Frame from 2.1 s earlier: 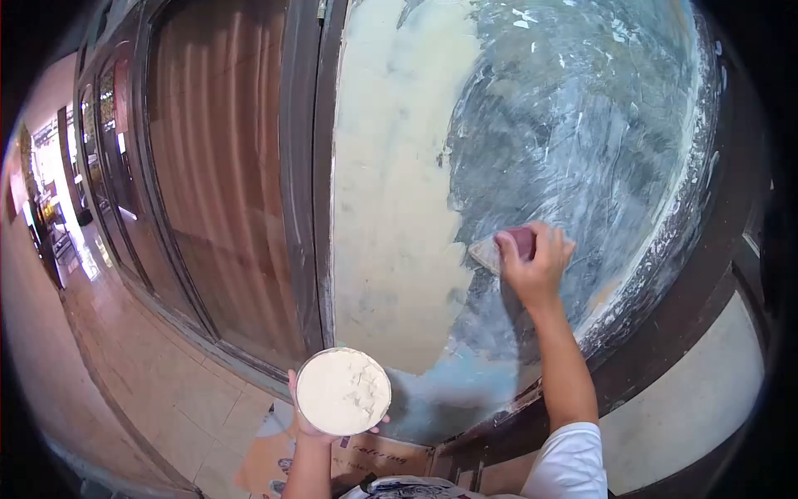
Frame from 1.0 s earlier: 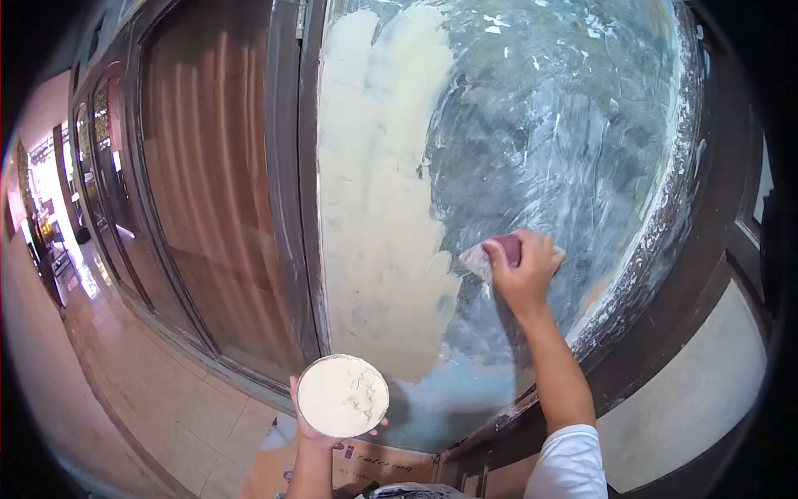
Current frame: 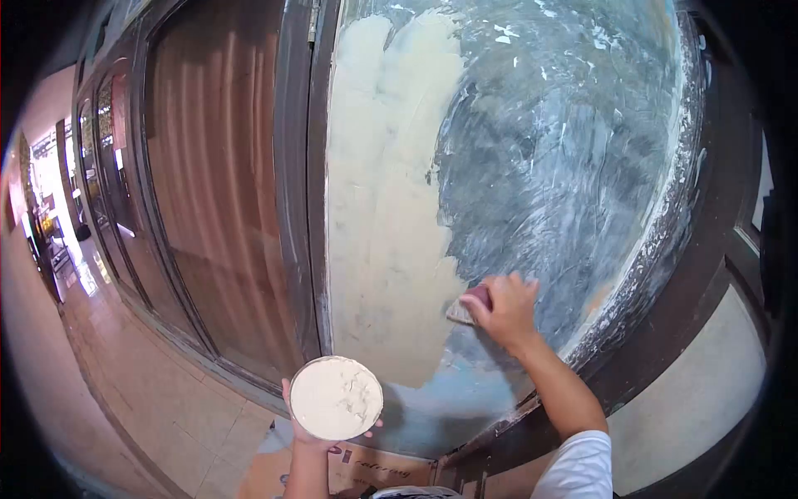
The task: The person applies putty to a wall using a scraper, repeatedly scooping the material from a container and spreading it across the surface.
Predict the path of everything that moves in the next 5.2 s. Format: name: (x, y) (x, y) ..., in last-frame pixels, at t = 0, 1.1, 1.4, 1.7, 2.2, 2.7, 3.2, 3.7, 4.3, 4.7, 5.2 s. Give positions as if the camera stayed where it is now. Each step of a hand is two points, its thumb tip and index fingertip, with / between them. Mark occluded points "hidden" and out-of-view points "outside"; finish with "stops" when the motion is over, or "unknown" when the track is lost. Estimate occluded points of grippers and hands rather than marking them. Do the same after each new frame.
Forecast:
round tin of cream putty: (335, 398) (366, 359) (379, 358) (385, 357) (394, 354) (373, 351) (352, 350) (343, 348) (334, 351) (331, 358) (326, 362)
red putty scraper: (470, 304) (461, 306) (468, 302) (471, 302) (478, 291) (504, 248) (475, 237) (472, 241) (471, 242) (474, 234) (481, 235)
left hand: (281, 377)/(350, 366) (278, 329)/(381, 303) (287, 326)/(394, 301) (298, 323)/(395, 302) (308, 318)/(406, 299) (294, 319)/(390, 297) (274, 321)/(369, 297) (267, 318)/(361, 296) (259, 324)/(351, 299) (255, 331)/(347, 305) (249, 337)/(341, 309)
right hand: (463, 302)/(483, 287) (479, 357)/(456, 352) (485, 354)/(462, 343) (487, 351)/(464, 341) (492, 337)/(477, 324) (512, 245)/(521, 218) (472, 238)/(492, 210) (470, 242)/(488, 218) (469, 235)/(492, 213) (468, 232)/(491, 209) (481, 221)/(510, 204)

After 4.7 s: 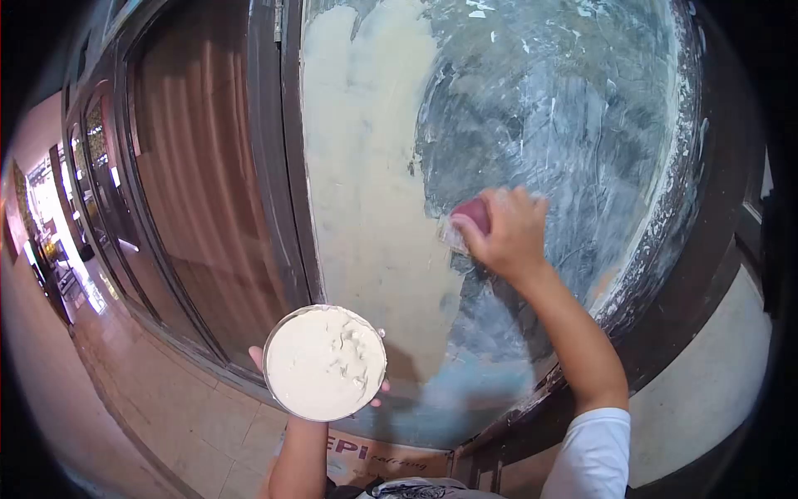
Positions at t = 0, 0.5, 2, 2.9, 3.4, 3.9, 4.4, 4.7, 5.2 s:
round tin of cream putty: (324, 363) (319, 368) (309, 370) (315, 373) (308, 380) stops
red putty scraper: (465, 225) (471, 225) (454, 260) (477, 265) (489, 258) (468, 313) (481, 271) (464, 304) (488, 267)
left hand: (247, 340)/(336, 309) (242, 347)/(329, 313) (238, 353)/(318, 320) (243, 356)/(326, 324) (241, 366)/(318, 333) stops
right hand: (458, 223)/(481, 196) (471, 210)/(501, 190) (452, 254)/(475, 231) (466, 275)/(484, 253) (482, 254)/(506, 239) (462, 314)/(475, 293) (467, 283)/(483, 265) (463, 299)/(477, 283) (472, 270)/(492, 259)

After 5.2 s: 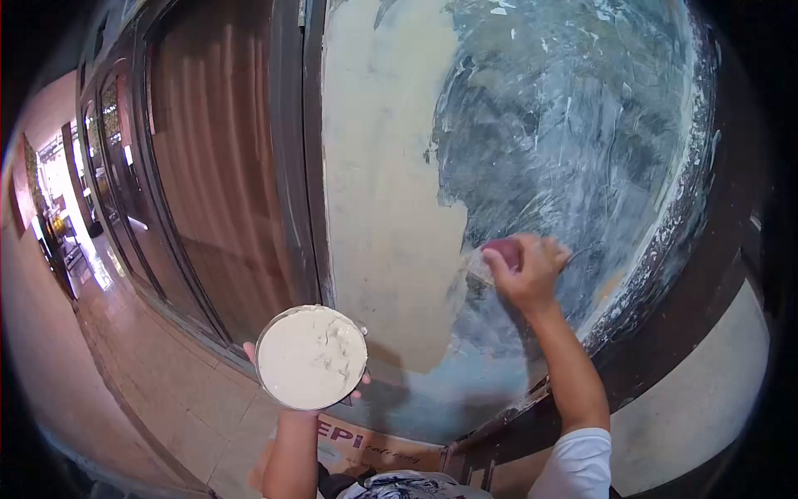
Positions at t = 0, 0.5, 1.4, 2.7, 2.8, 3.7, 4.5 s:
round tin of cream putty: (312, 357) (314, 361) (390, 342) (407, 347) (408, 346) (318, 287) (279, 274)
red putty scraper: (496, 259) (512, 250) (485, 281) (478, 287) (492, 273) (458, 135) (459, 130)
left hand: (245, 338)/(327, 309) (245, 341)/(327, 312) (309, 306)/(411, 294) (328, 298)/(425, 293) (332, 298)/(425, 292) (246, 264)/(344, 243) (213, 252)/(296, 224)
right hand: (481, 262)/(501, 251) (506, 244)/(531, 232) (503, 329)/(477, 316) (493, 337)/(470, 323) (508, 313)/(490, 297) (448, 134)/(477, 104) (452, 119)/(485, 93)

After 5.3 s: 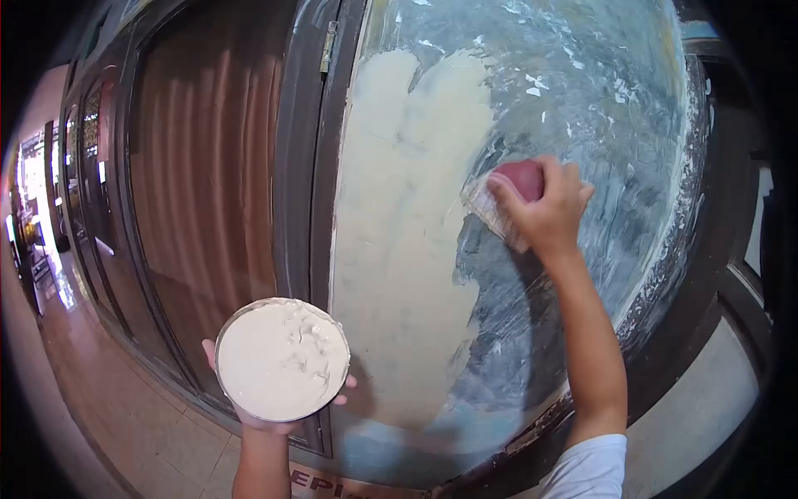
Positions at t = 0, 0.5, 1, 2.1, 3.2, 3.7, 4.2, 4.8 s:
round tin of cream putty: (283, 359) (284, 365) (282, 360) (287, 365) (344, 365) (349, 362) (354, 361) (366, 362)
red putty scraper: (503, 200) (482, 216) (499, 196) (492, 197) (473, 295) (452, 338) (448, 350) (455, 337)
left hand: (208, 336)/(295, 305) (206, 343)/(292, 312) (207, 339)/(292, 308) (214, 344)/(299, 314) (259, 340)/(344, 304) (266, 344)/(336, 303) (275, 340)/(349, 310) (286, 344)/(354, 308)
right hand: (483, 197)/(517, 173) (470, 213)/(502, 186) (482, 186)/(517, 166) (471, 191)/(509, 166) (500, 326)/(479, 310) (482, 382)/(453, 369) (476, 392)/(448, 379) (489, 367)/(460, 353)

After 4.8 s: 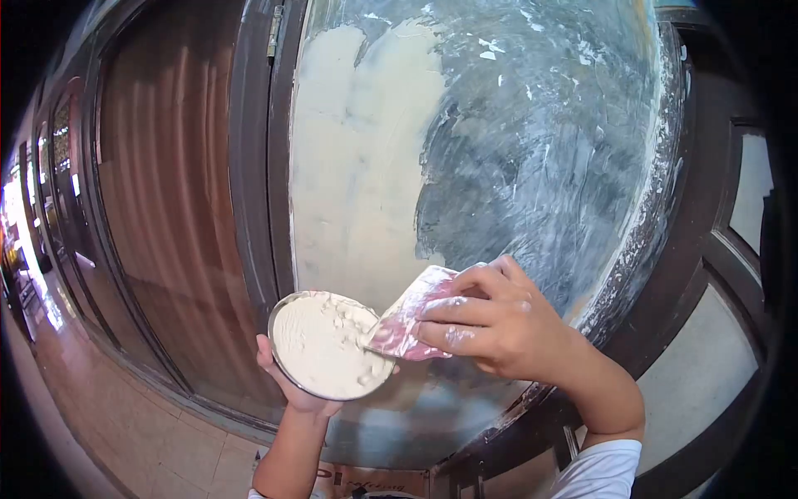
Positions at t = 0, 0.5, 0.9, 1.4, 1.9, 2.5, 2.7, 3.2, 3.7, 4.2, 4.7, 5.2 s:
round tin of cream putty: (332, 346) (316, 361) (331, 371) (305, 363) (294, 351) (299, 358) (301, 361) (286, 358) (271, 369) (254, 362) (243, 363) (243, 360)
red putty scraper: (415, 314) (406, 302) (386, 302) (471, 149) (468, 156) (467, 159) (469, 158) (486, 126) (456, 162) (498, 116) (454, 165) (494, 118)
left hand: (250, 334)/(316, 291) (227, 357)/(304, 290) (239, 371)/(313, 298) (225, 363)/(289, 292) (215, 355)/(280, 290) (219, 359)/(283, 297) (224, 359)/(285, 299) (204, 361)/(268, 296) (191, 371)/(250, 304) (177, 369)/(230, 299) (164, 373)/(221, 298) (164, 369)/(223, 294)
right hand: (455, 343)/(421, 331) (443, 336)/(409, 315) (431, 328)/(390, 311) (472, 131)/(493, 107) (453, 143)/(486, 120) (453, 143)/(488, 119) (459, 139)/(491, 119) (472, 114)/(505, 94) (445, 146)/(478, 120) (487, 91)/(523, 84) (436, 157)/(469, 126) (472, 103)/(508, 93)

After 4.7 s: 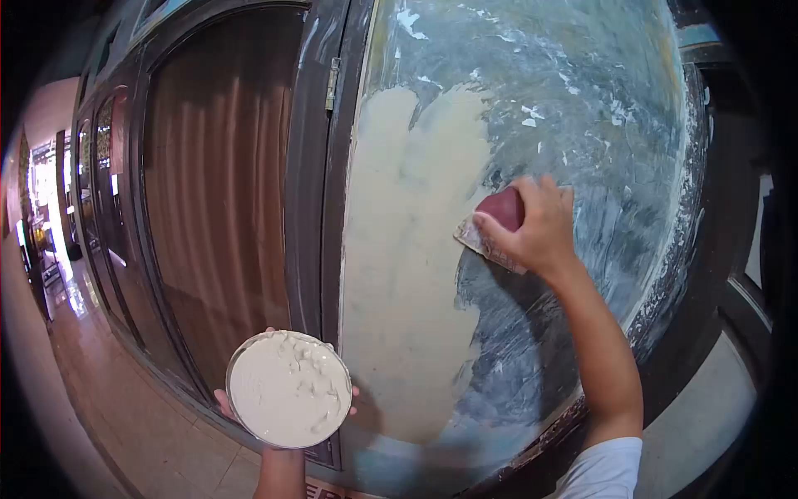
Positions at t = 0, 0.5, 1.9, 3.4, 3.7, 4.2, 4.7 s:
round tin of cream putty: (289, 389) (290, 387) (300, 412) (361, 470) (375, 474) (376, 462) (372, 462)
red putty scraper: (494, 227) (531, 182) (540, 178) (436, 453) (446, 458) (480, 461) (443, 464)
left hand: (211, 390)/(274, 331) (212, 387)/(276, 327) (222, 411)/(288, 356) (313, 448)/(377, 443) (328, 447)/(391, 447) (323, 425)/(400, 438) (318, 418)/(401, 439)
right hand: (479, 219)/(510, 190) (513, 168)/(545, 157) (525, 161)/(558, 154) (426, 433)/(429, 437) (442, 443)/(445, 445) (493, 474)/(491, 466) (455, 487)/(440, 477)

